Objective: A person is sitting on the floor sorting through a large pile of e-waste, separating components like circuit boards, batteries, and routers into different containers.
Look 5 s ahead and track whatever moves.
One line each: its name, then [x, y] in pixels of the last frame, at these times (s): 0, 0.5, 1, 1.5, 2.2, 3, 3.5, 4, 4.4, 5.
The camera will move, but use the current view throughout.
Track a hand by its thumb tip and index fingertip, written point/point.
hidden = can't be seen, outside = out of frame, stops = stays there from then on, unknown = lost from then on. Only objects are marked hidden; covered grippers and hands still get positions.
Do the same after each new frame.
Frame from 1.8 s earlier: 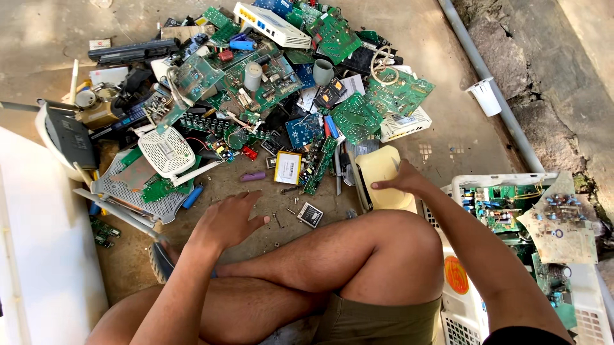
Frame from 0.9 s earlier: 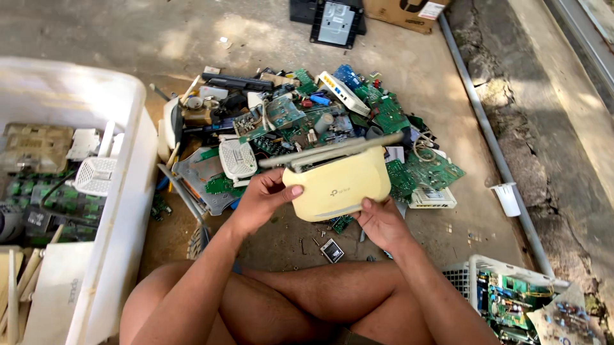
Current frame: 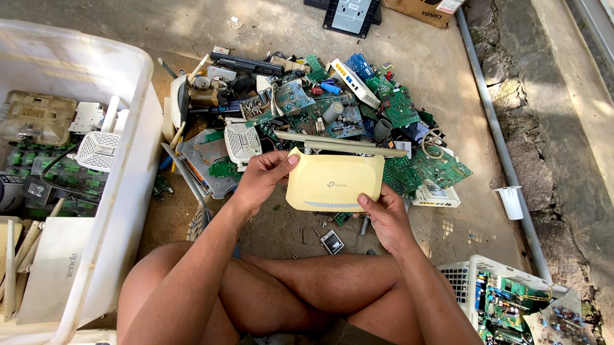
yellowed TP-Link router: [336, 182] [335, 183] [369, 211] [313, 186] [60, 263] stops
small white router with two antennas: [243, 143] [243, 143] [243, 143] [243, 143] [243, 143] [243, 143] [243, 137] [218, 157] [303, 211] [324, 196]
left hand: [299, 156]/[304, 159] [299, 157]/[304, 161] [294, 180]/[314, 175] [289, 200]/[286, 159] [57, 259]/[44, 249] [249, 148]/[222, 134] [261, 152]/[223, 117] [240, 158]/[216, 141] [302, 181]/[316, 212] [303, 176]/[304, 186]
right hand: [359, 197]/[360, 190] [359, 198]/[360, 190] [394, 194]/[383, 178] [397, 184]/[365, 169] [368, 185]/[353, 185] [365, 193]/[354, 184] [391, 179]/[377, 170] [393, 183]/[381, 174] [351, 217]/[343, 187] [344, 213]/[349, 190]

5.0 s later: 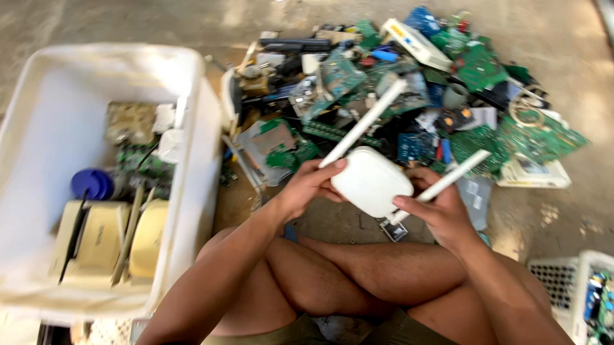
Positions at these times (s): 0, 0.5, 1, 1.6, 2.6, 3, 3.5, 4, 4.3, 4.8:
small white router with two antennas: [371, 182] [352, 162] [275, 142] [386, 184] [149, 230] [152, 251] stops
left hand: [344, 162]/[349, 171] [333, 155]/[341, 152] [273, 165]/[281, 155] [391, 218]/[360, 155] [169, 243]/[130, 214] [164, 214]/[133, 201] [379, 191]/[382, 180] [405, 195]/[400, 180] [413, 223]/[412, 213] [426, 234]/[425, 225]
right hand: [396, 201]/[403, 173] [419, 207]/[411, 199] [388, 209]/[375, 191] [402, 187]/[403, 191] [418, 188]/[409, 168] [435, 173]/[432, 157] [514, 151]/[513, 145] outside [501, 202]/[507, 205] [456, 217]/[462, 190]

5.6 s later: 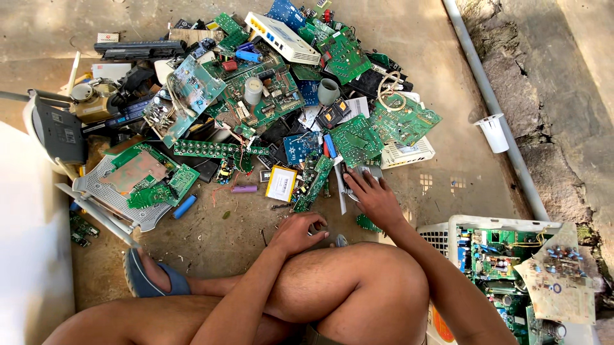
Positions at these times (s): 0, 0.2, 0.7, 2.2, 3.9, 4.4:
white router marked "MAti!": [363, 180] [362, 189] [374, 201] [164, 185] [207, 179] [244, 215]
small black plug adapter: hidden hidden hidden [295, 171] outside hidden
left hand: [326, 234]/[325, 226] [327, 232]/[325, 224] [322, 223]/[319, 220] [118, 179]/[129, 172] [167, 200]/[186, 179] [184, 216]/[220, 208]
right hand: [360, 200]/[345, 175] [366, 210]/[349, 183] [390, 207]/[379, 186] [293, 181]/[299, 161] [535, 344]/[542, 343] [298, 227]/[305, 194]

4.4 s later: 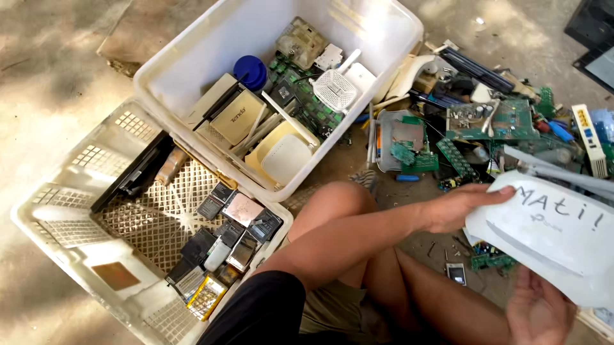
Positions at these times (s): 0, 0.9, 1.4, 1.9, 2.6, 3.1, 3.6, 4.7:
white router marked "MAti!": [547, 228] [527, 250] [497, 218] [522, 216] [529, 219] [522, 233] [502, 253] [510, 206]
left hand: [509, 192]/[522, 207] [524, 220]/[523, 216] [508, 198]/[494, 194] [481, 177]/[495, 174] [494, 171]/[500, 181] [517, 232]/[523, 219] [507, 253]/[507, 242] [509, 209]/[503, 193]
right hand: [542, 271]/[564, 256] [544, 274]/[534, 269] [520, 238]/[508, 235] [556, 243]/[545, 234] [567, 246]/[562, 234] [592, 251]/[559, 230] [569, 249]/[554, 240] [565, 246]/[564, 230]

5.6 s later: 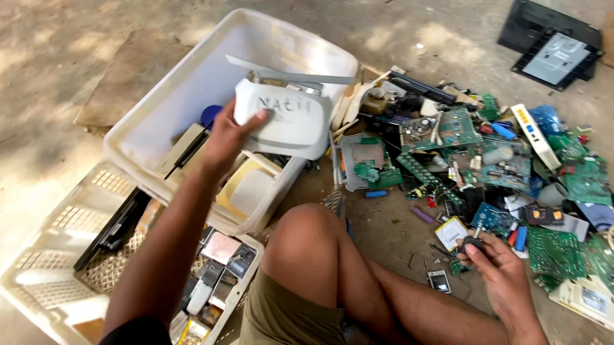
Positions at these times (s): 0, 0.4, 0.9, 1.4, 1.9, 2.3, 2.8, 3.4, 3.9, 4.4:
white router marked "MAti!": [283, 119] [177, 117] [192, 109] [246, 87] [297, 108] [306, 110] stops
small black plug adapter: [472, 243] [468, 246] [469, 246] [466, 248] [464, 245] [460, 242] [455, 236] [458, 237] [459, 213] [349, 128]
left hand: [267, 113]/[264, 101] [159, 114]/[157, 106] [170, 100]/[172, 83] [231, 78]/[216, 79] [287, 108]/[266, 114] [300, 119]/[277, 120] [302, 122]/[283, 119] [444, 233]/[450, 220] [446, 217]/[447, 215] [338, 143]/[340, 135]
right hand: [470, 250]/[473, 234] [465, 250]/[468, 234] [467, 251]/[472, 238] [464, 252]/[468, 240] [461, 248]/[463, 235] [457, 247]/[459, 234] [450, 244]/[456, 227] [463, 242]/[467, 230] [477, 238]/[469, 228] [434, 266]/[434, 247]

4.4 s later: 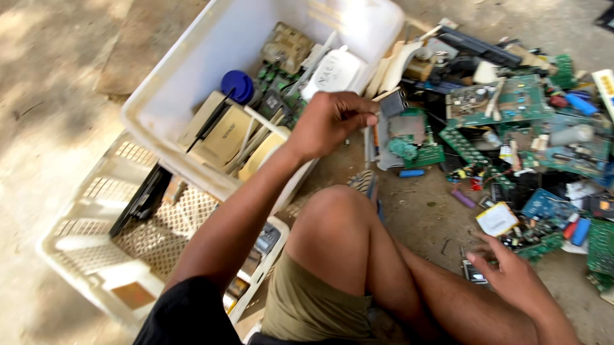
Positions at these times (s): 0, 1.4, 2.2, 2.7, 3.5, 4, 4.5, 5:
small black plug adapter: [391, 103] [209, 226] hidden hidden hidden hidden hidden hidden
black and silver phone battery: [474, 272] [474, 272] [474, 272] [474, 272] [474, 272] [474, 272] [475, 246] [513, 191]
left hand: [376, 120]/[379, 111] [203, 240]/[204, 234] [212, 243]/[212, 248] [248, 227]/[243, 236] [479, 171]/[482, 173] [435, 212]/[440, 205] [458, 205]/[460, 201] [506, 196]/[505, 191]
right hand: [472, 257]/[474, 235] [464, 268]/[465, 244] [462, 267]/[464, 242] [470, 268]/[473, 240] [500, 274]/[498, 269] [472, 279]/[463, 248] [478, 250]/[480, 243] [523, 206]/[520, 201]

